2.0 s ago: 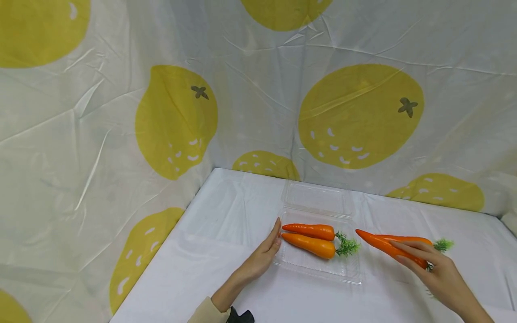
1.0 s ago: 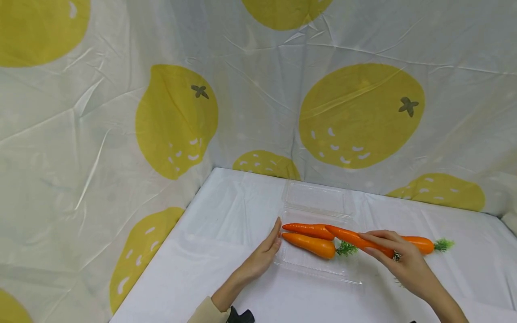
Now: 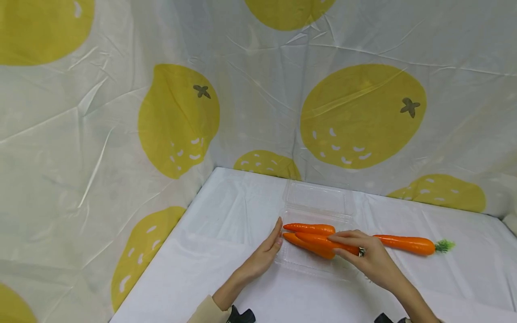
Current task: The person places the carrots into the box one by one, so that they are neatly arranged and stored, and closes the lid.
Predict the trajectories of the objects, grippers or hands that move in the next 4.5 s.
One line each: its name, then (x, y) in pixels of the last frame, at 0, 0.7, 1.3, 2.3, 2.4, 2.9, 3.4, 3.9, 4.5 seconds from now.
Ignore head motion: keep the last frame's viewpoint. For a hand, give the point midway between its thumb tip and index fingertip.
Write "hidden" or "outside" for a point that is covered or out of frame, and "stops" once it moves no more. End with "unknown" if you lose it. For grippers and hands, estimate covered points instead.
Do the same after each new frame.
orange carrot with green leaves: (330, 244) (319, 252) (316, 253) (312, 259) stops
right hand: (327, 247) (315, 254) (311, 255) (308, 261) (308, 261) (307, 259) (326, 248) (349, 236) (381, 227)

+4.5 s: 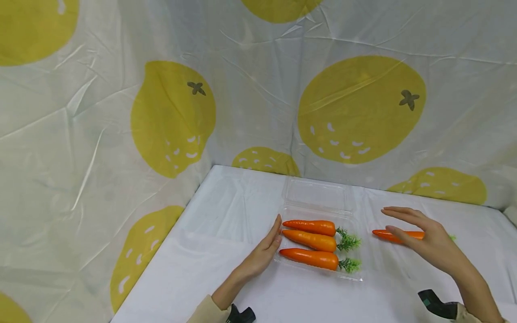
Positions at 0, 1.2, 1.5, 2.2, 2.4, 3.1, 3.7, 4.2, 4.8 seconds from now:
orange carrot with green leaves: (406, 236) (406, 236) (406, 236) (406, 238) (406, 238) (407, 238) (405, 226) (374, 226) (340, 233)
right hand: (380, 223) (413, 229) (409, 233) (404, 239) (404, 239) (405, 240) (402, 230) (373, 229) (339, 235)

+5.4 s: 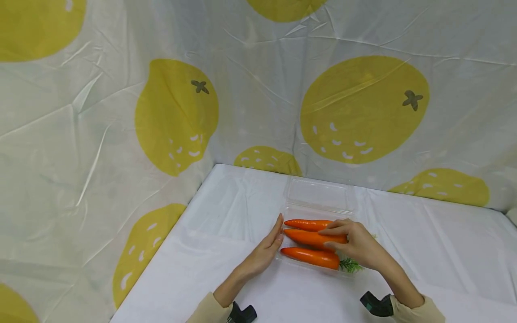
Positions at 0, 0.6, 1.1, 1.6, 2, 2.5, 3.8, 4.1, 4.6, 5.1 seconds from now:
right hand: (317, 241) (309, 242) (305, 243) (307, 244) (305, 245) (319, 232) (380, 234) (370, 224) (358, 207) (352, 197)

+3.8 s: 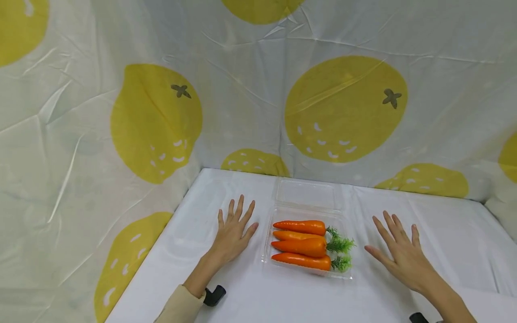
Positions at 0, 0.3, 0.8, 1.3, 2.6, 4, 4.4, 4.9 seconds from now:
clear plastic box with hinged lid: (309, 228) (309, 228) (309, 228) (308, 227) (309, 222) (310, 229) (311, 233) (311, 239)
left hand: (251, 214) (262, 205) (268, 186) (271, 179) (268, 169) (262, 181) (260, 195) (261, 217)
right hand: (365, 232) (355, 222) (344, 205) (338, 196) (343, 186) (360, 196) (363, 210) (361, 231)

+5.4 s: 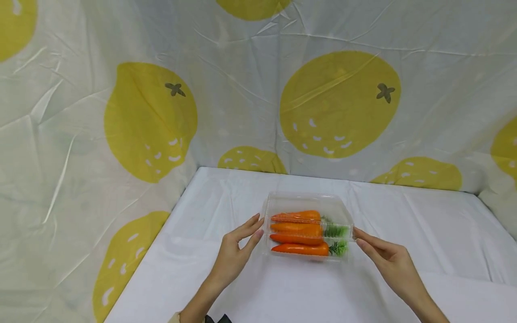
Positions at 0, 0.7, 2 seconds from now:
left hand: (259, 227) (259, 237) (258, 239)
right hand: (352, 237) (344, 244) (342, 246)

